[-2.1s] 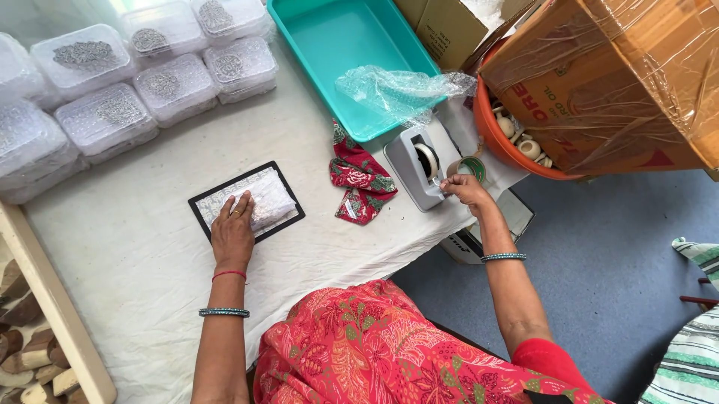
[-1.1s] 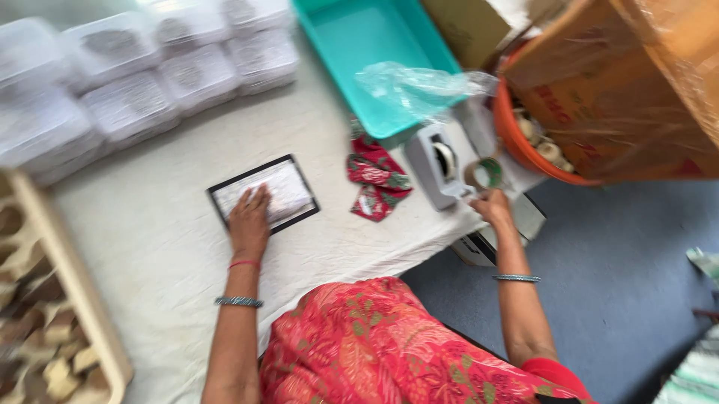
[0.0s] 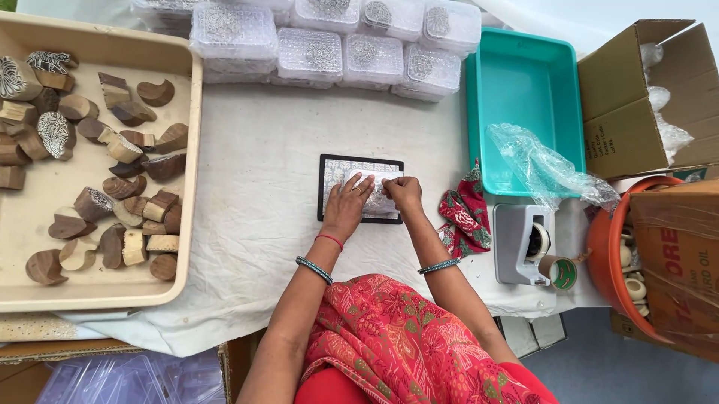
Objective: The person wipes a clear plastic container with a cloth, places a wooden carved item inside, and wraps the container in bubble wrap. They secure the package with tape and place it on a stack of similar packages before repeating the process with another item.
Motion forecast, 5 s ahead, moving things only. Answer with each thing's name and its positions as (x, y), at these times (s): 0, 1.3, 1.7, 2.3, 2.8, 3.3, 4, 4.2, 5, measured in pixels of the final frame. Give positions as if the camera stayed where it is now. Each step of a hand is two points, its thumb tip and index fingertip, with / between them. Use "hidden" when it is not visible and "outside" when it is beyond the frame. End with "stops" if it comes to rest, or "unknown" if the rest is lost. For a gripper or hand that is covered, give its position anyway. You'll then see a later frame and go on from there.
left hand: (354, 201)/(373, 184) (359, 194)/(376, 182) (347, 188)/(363, 176) (352, 213)/(351, 193) (359, 222)/(356, 193) (355, 226)/(356, 197) (351, 223)/(357, 195) (350, 226)/(357, 196) (351, 230)/(358, 200)
right hand: (383, 180)/(386, 192) (374, 199)/(389, 220) (407, 250)/(414, 265) (529, 267)/(527, 265) (535, 262)/(538, 264) (540, 283)/(537, 285) (542, 285)/(549, 288) (471, 229)/(478, 233) (366, 167)/(375, 175)

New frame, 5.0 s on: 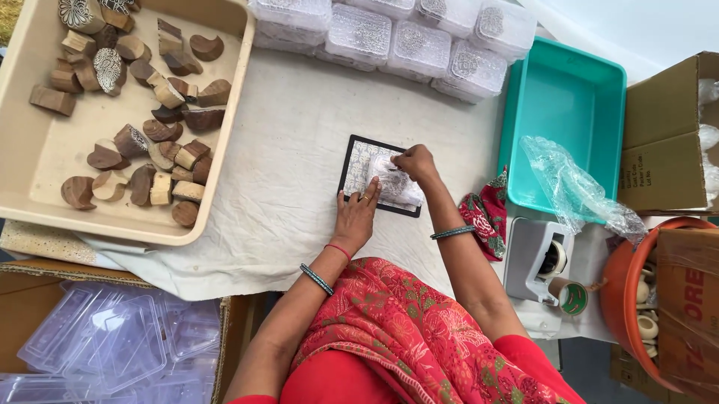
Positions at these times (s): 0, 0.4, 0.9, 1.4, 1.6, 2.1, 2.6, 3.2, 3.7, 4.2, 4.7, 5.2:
bubble-wrapped plastic container with carved block: (393, 182) (392, 181) (393, 180) (394, 175) (396, 177) (404, 171) (394, 180) (397, 177) (385, 186) (362, 205) (376, 172) (388, 29)
left hand: (365, 213)/(378, 185) (364, 213)/(379, 184) (368, 206)/(379, 185) (367, 207)/(378, 184) (379, 206)/(381, 186) (363, 150)/(375, 152) (371, 182)/(358, 159) (377, 179)/(377, 152) (352, 176)/(350, 173) (342, 195)/(342, 194) (318, 188)/(324, 191) (302, 193)/(313, 202)
right hand: (391, 157)/(398, 166) (391, 171)/(402, 170) (392, 176)/(398, 178) (393, 186)/(416, 178) (412, 188)/(436, 178) (423, 191)/(436, 166) (418, 196)/(430, 174) (401, 205)/(423, 160) (395, 215)/(414, 168) (390, 214)/(392, 200) (401, 183)/(398, 188) (412, 40)/(409, 53)

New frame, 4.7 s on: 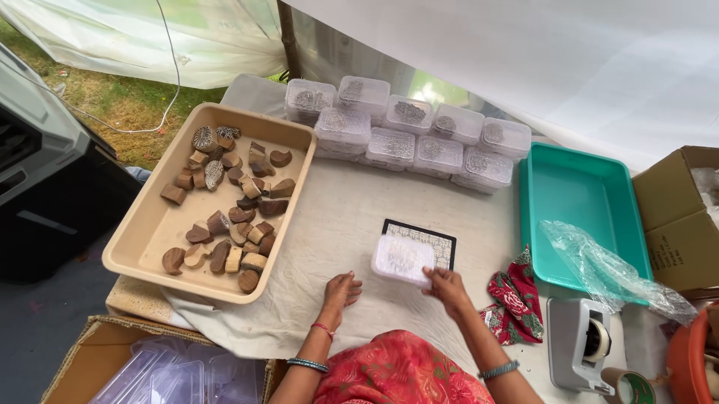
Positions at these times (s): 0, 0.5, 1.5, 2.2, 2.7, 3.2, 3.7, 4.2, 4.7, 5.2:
bubble-wrapped plastic container with carved block: (402, 259) (407, 149) (389, 135) (393, 142) stops
left hand: (352, 273)/(357, 277) (337, 279)/(346, 288) (335, 278)/(343, 289) (335, 283)/(343, 293) (337, 280)/(345, 289) (337, 297)/(336, 295) outside outside outside outside
right hand: (425, 270)/(423, 275) (427, 158)/(427, 168) (411, 158)/(417, 161) unknown

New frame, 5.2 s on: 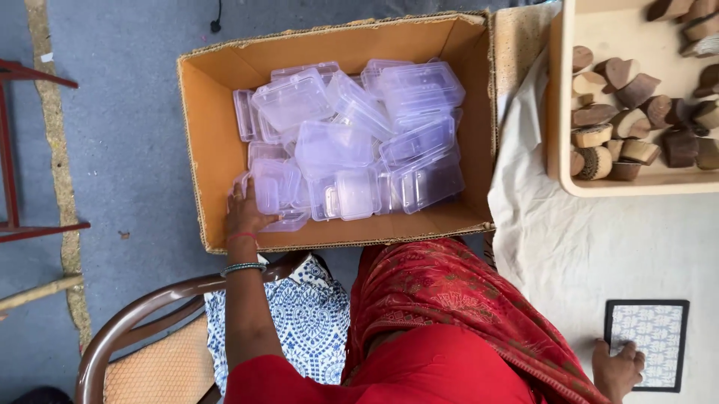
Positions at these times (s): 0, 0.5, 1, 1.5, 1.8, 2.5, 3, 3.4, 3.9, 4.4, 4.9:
empty clear hinged plastic container: (276, 186) (358, 153) outside outside outside outside outside outside outside outside outside
left hand: (281, 221)/(249, 178) (311, 130)/(303, 116) (658, 348)/(664, 320) outside/(686, 371) outside/(691, 367) outside/(673, 384) (715, 387)/(690, 386) outside outside (648, 397)/(686, 395) (650, 395)/(698, 396)
right hand: (602, 340)/(637, 343) (587, 347)/(612, 348) (637, 403)/outside outside outside outside outside outside outside outside outside

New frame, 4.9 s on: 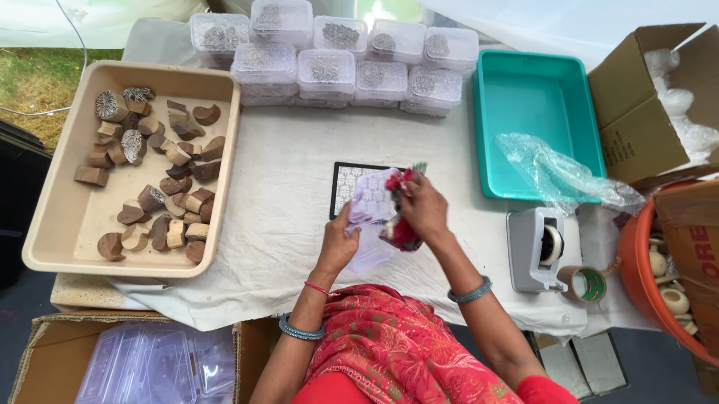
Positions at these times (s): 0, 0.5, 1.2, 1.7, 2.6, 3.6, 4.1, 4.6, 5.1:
empty clear hinged plastic container: (371, 215) (370, 197) (369, 195) (362, 193) (390, 202) (366, 171) (357, 173) (370, 177) (383, 178)
red floral cloth: (402, 208) (394, 197) (366, 223) (362, 243) (405, 214) (432, 208) (387, 225) (394, 214) (429, 178)
left hand: (358, 228)/(355, 200) (351, 200)/(359, 187) (347, 195)/(355, 189) (337, 195)/(346, 184) (359, 191)/(372, 186) (342, 172)/(352, 168) (349, 187)/(348, 177) (370, 196)/(368, 184) (381, 199)/(385, 187)
right hand: (401, 194)/(407, 187) (374, 215)/(378, 202) (369, 230)/(361, 214) (361, 237)/(354, 232) (439, 190)/(409, 183) (439, 202)/(433, 190) (390, 242)/(390, 228) (398, 234)/(397, 221) (421, 198)/(424, 174)

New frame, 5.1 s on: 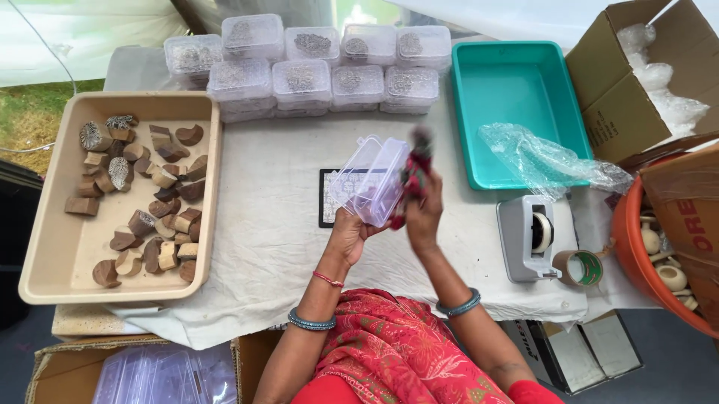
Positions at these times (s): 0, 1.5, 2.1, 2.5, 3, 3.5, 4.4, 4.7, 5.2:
empty clear hinged plastic container: (371, 182) (385, 204) (381, 210) (376, 229) (365, 221) (371, 213) (375, 213) (385, 207) (373, 213)
red floral cloth: (415, 177) (353, 225) (361, 231) (378, 204) (403, 203) (409, 193) (413, 204) (384, 218) (388, 189)
left hand: (370, 203)/(373, 190) (364, 207)/(365, 192) (368, 210)/(349, 183) (377, 214)/(355, 180) (349, 209)/(345, 193) (355, 202)/(354, 190) (363, 205)/(365, 207) (371, 222)/(371, 220) (362, 205)/(367, 207)
right hand: (410, 198)/(410, 174) (367, 251)/(356, 223) (360, 241)/(356, 223) (383, 207)/(381, 195) (402, 196)/(399, 188) (407, 207)/(406, 188) (416, 209)/(415, 190) (375, 219)/(365, 192) (391, 211)/(386, 179)

